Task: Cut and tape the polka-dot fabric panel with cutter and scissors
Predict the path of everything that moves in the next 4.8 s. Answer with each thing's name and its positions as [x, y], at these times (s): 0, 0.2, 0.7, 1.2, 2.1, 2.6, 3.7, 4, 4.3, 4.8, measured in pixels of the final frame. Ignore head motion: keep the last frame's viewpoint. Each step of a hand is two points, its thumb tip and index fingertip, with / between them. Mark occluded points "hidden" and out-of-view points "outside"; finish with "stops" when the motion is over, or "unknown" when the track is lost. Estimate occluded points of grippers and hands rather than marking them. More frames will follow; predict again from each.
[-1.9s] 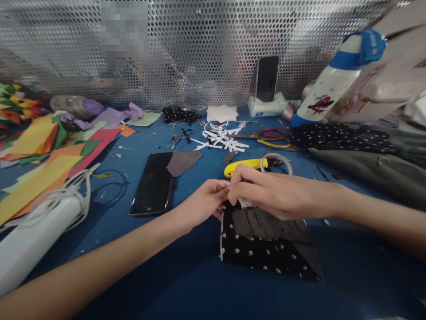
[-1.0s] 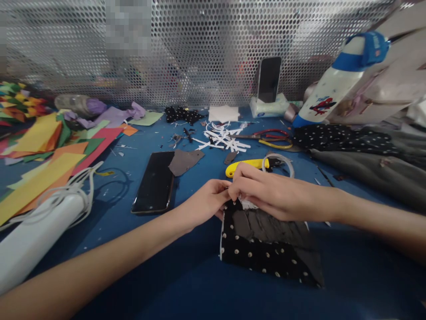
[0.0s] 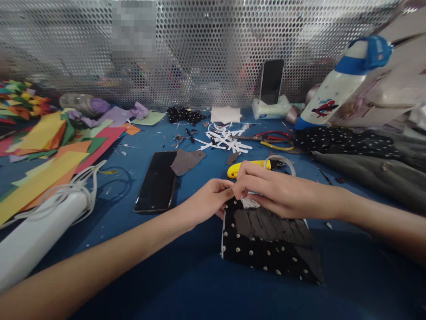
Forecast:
polka-dot and gray fabric panel: [269, 239] [269, 239] [269, 239] [269, 240] [271, 241] [271, 242] [270, 241] [271, 243] [270, 238] [287, 256]
left hand: [245, 187]/[244, 201] [245, 188]/[245, 201] [242, 190]/[244, 201] [246, 195]/[247, 200] [253, 191]/[246, 200] [253, 196]/[247, 201] [248, 196]/[248, 198] [248, 192]/[246, 201] [243, 190]/[247, 202] [254, 208]/[251, 225]
right hand: [251, 196]/[242, 202] [252, 197]/[242, 203] [255, 197]/[241, 205] [256, 201]/[238, 208] [249, 202]/[239, 199] [245, 204]/[239, 204] [244, 203]/[235, 201] [257, 205]/[240, 205] [301, 186]/[293, 191] [294, 191]/[281, 188]

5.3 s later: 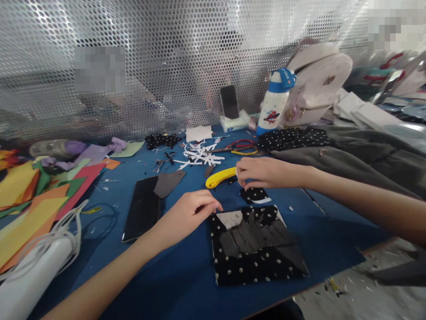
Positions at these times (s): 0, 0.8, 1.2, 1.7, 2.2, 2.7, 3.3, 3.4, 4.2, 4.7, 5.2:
yellow utility cutter: [225, 174] [225, 174] [225, 174] [225, 174] [225, 174] [225, 174] [225, 174] [227, 174] [224, 163] [257, 150] [261, 145]
thin white tape roll: [245, 171] [245, 171] [245, 171] [245, 171] [245, 171] [247, 172] [247, 170] [250, 170] [265, 175] stops
small polka-dot fabric scrap: [254, 193] [220, 201] [237, 227] [232, 220] [232, 221] [228, 217] [235, 216] stops
left hand: [218, 203]/[223, 215] [221, 203]/[216, 205] [230, 224]/[225, 223] [222, 213]/[221, 212] [222, 212]/[223, 205] [264, 296]/[257, 228] [255, 272]/[240, 221] [249, 255]/[238, 219] [220, 210]/[224, 209] [220, 222]/[226, 225] [227, 220]/[226, 220]
right hand: [244, 188]/[246, 187] [227, 208]/[225, 201] [237, 223]/[240, 220] [237, 210]/[242, 210] [239, 209]/[240, 203] [241, 171]/[240, 169] [239, 179]/[244, 170] [243, 176]/[246, 170] [234, 173]/[234, 165] [231, 166]/[235, 163] [232, 155]/[232, 159]

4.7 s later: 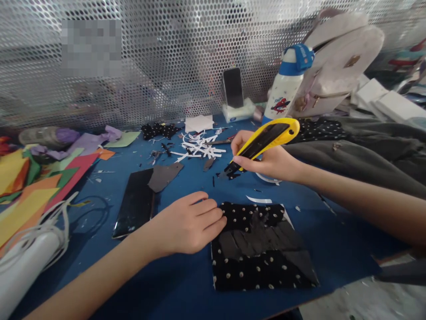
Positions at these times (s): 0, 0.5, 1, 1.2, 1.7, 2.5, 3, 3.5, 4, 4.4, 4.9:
yellow utility cutter: [263, 142] [264, 138] [274, 199] [272, 206] [275, 223] [258, 161] [256, 167] [249, 178] [258, 172] [257, 175] [260, 180]
polka-dot and gray fabric panel: [258, 245] [258, 245] [258, 245] [258, 245] [257, 250] [263, 226] stops
left hand: [217, 222]/[224, 225] [225, 220]/[224, 220] [212, 220]/[214, 223] [214, 223]/[215, 226] [214, 222]/[213, 227] [223, 242]/[224, 232] [221, 237]/[225, 229] [220, 237]/[224, 228] [219, 238]/[226, 229] [219, 236]/[224, 229] [220, 234]/[225, 228]
right hand: [233, 160]/[236, 157] [234, 147]/[234, 152] [229, 214]/[239, 209] [232, 210]/[237, 213] [231, 217]/[239, 222] [229, 181]/[234, 193] [249, 182]/[247, 190] [238, 198]/[236, 199] [240, 187]/[240, 193] [239, 185]/[239, 194] [236, 194]/[237, 198]

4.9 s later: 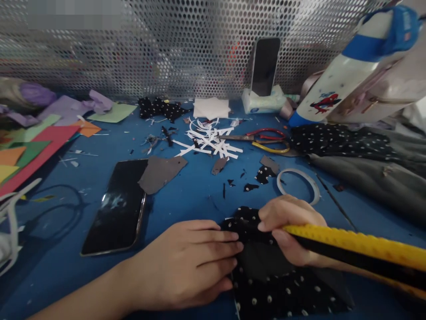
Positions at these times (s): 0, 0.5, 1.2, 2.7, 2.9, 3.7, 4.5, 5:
yellow utility cutter: [346, 250] [362, 249] [371, 234] hidden [336, 304] [366, 273] [368, 225] [365, 219]
right hand: [266, 231]/[267, 237] [267, 224]/[272, 232] [278, 221]/[274, 226] unknown

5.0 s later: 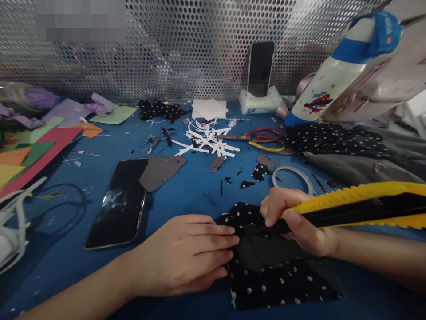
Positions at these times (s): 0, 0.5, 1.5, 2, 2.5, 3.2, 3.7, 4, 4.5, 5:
yellow utility cutter: [346, 207] [359, 266] [364, 236] [367, 219] [365, 253] [347, 225] [351, 225] [348, 213] [366, 226] [293, 178]
right hand: [283, 215]/[272, 227] [264, 247]/[278, 253] unknown

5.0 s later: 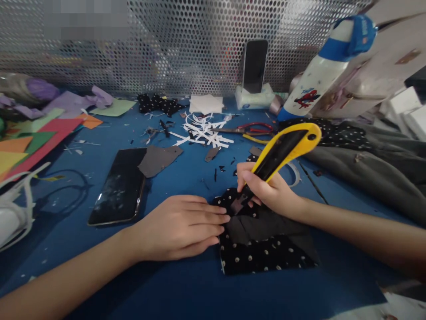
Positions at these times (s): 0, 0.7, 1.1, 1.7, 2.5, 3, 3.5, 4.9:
yellow utility cutter: [275, 158] [261, 131] [236, 138] [238, 134] [255, 161] [255, 145] [244, 131] [250, 144]
right hand: [240, 173]/[248, 193] [228, 161]/[237, 153] [215, 158]/[220, 151] [215, 158]/[222, 150] [216, 184]/[221, 186] [215, 172]/[227, 173] [223, 169]/[238, 162] [241, 201]/[257, 193]

